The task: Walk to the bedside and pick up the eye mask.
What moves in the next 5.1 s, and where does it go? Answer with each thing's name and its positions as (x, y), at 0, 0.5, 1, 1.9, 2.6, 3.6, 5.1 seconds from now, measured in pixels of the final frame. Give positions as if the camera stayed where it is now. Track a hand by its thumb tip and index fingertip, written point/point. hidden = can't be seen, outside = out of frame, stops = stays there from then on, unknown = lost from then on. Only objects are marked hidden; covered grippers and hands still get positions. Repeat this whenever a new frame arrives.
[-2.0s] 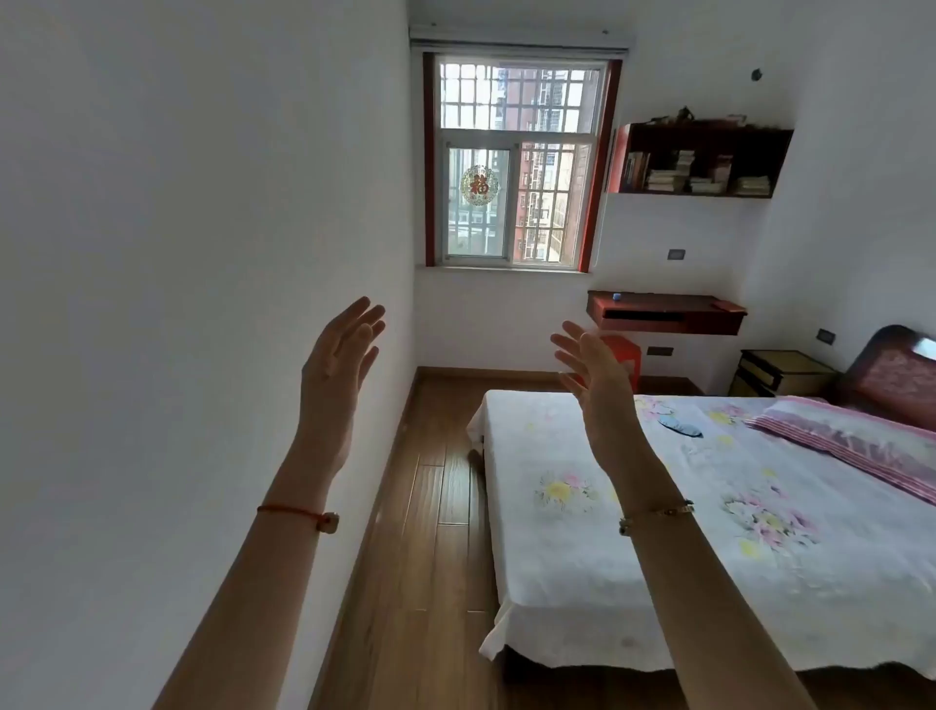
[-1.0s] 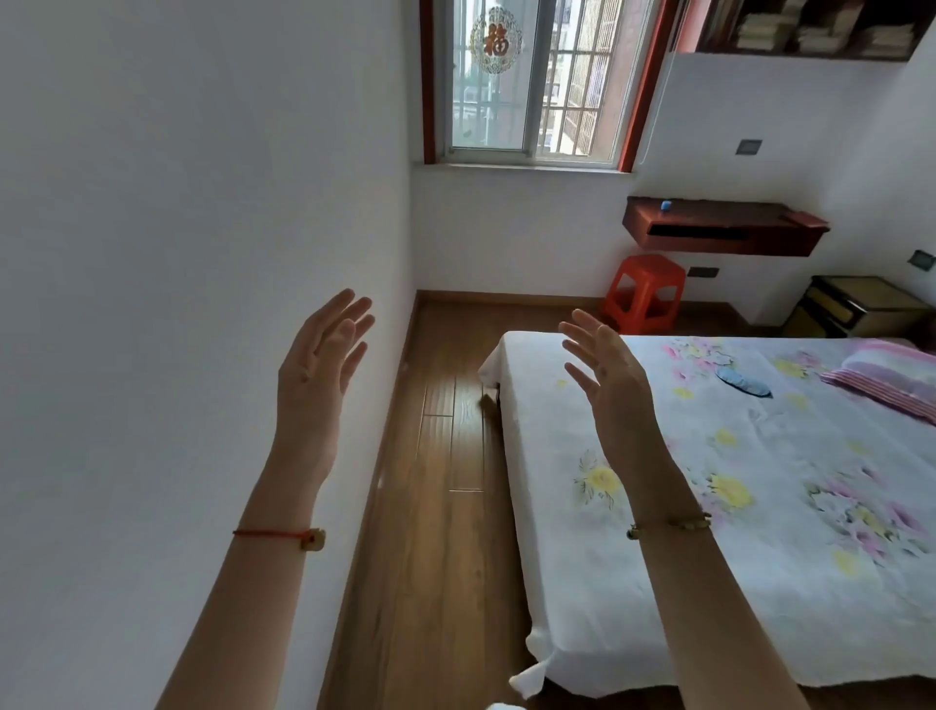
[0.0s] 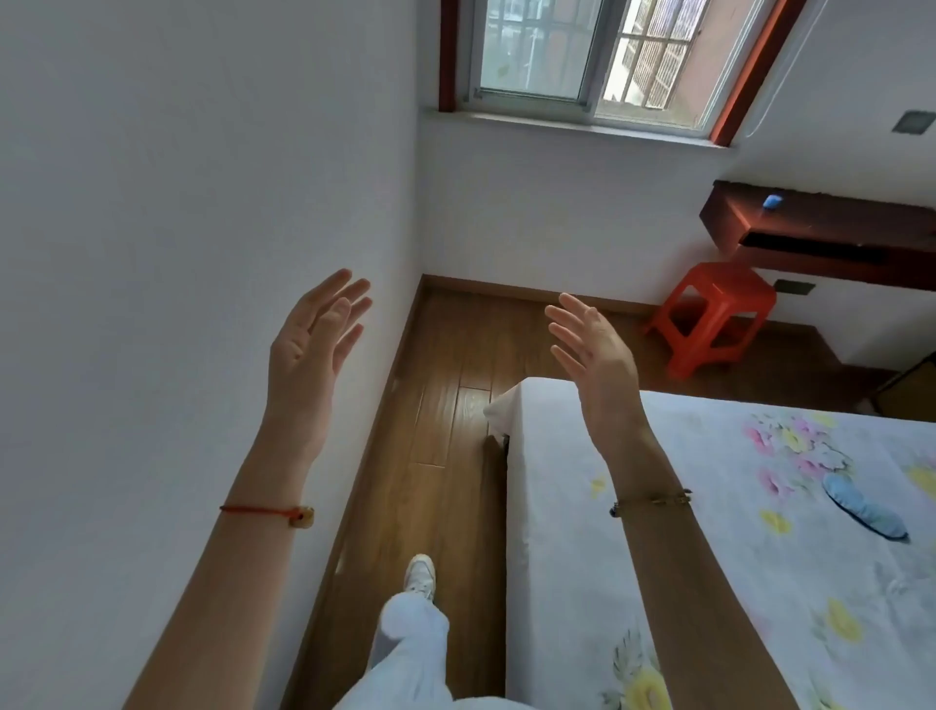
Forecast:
left hand: (341, 304)/(352, 272) (414, 152)/(421, 141) (493, 91)/(497, 89) (624, 78)/(634, 81) (763, 109)/(779, 116) outside (899, 460)/(914, 474)
right hand: (586, 313)/(560, 297) (559, 185)/(545, 183) (587, 128)/(575, 127) (673, 113)/(674, 117) (789, 151)/(793, 156) outside (854, 490)/(843, 506)

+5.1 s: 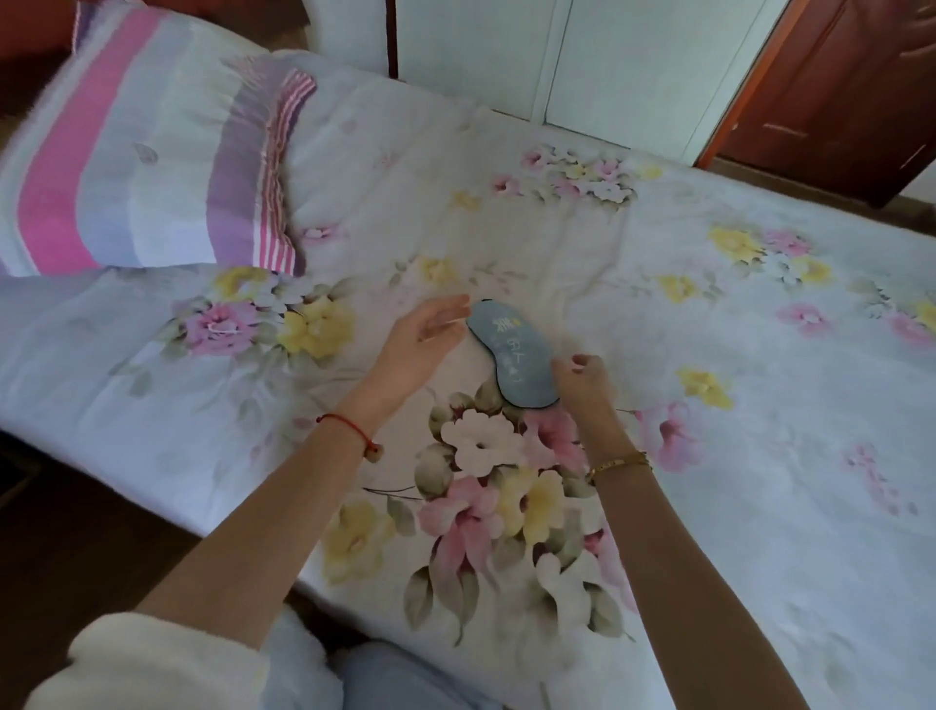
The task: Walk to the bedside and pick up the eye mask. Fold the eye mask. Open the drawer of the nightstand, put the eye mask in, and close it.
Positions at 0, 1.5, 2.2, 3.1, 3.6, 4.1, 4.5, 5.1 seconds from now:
light blue eye mask: (516, 353) (339, 410) (384, 400) (233, 311) hidden hidden hidden outside
left hand: (460, 330)/(466, 302) (282, 386)/(312, 398) (359, 411)/(339, 391) (148, 323)/(141, 296) unknown
right hand: (552, 359)/(567, 363) (362, 390)/(344, 402) (397, 399)/(400, 403) (243, 277)/(245, 283) unknown

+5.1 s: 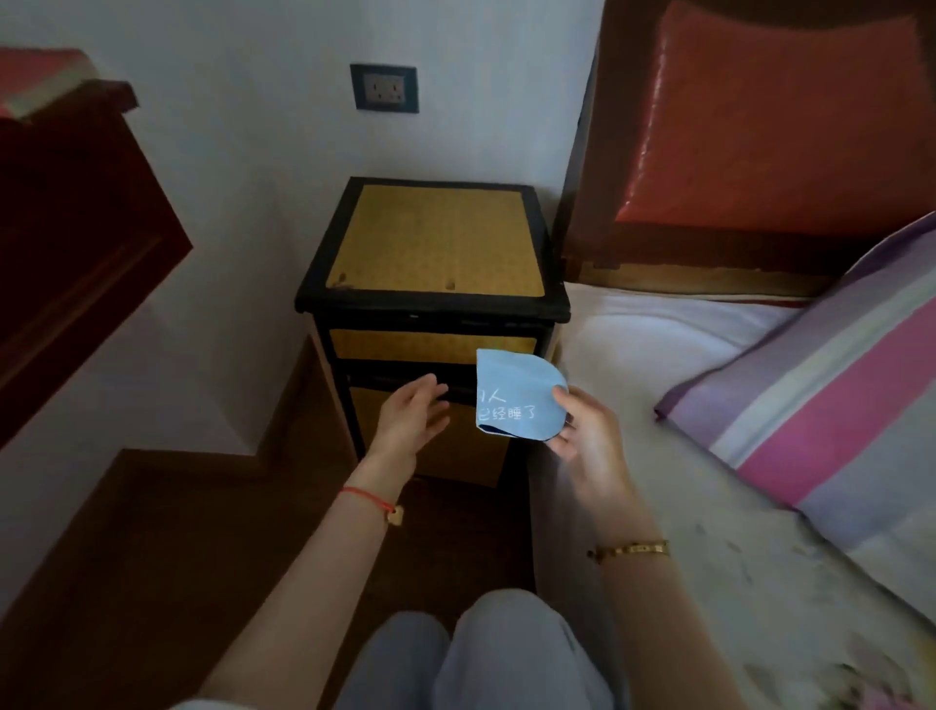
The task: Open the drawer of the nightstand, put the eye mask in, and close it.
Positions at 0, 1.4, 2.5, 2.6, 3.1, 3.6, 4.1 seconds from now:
light blue eye mask: (519, 394) (508, 410) (446, 338) (444, 343) (441, 367) (433, 376) (433, 376)
yellow and black nightstand drawer: (433, 347) (430, 389) (433, 418) (433, 418) (433, 418) (432, 422) (435, 409)
left hand: (433, 380)/(436, 377) (415, 391)/(420, 406) (419, 333)/(412, 323) (422, 347)/(412, 330) (408, 367)/(416, 353) (383, 415)/(386, 388) (403, 450)/(388, 396)
right hand: (552, 391)/(548, 387) (541, 407)/(539, 400) (467, 334)/(470, 327) (464, 337)/(471, 329) (454, 372)/(475, 361) (518, 384)/(510, 385) (500, 434)/(497, 410)

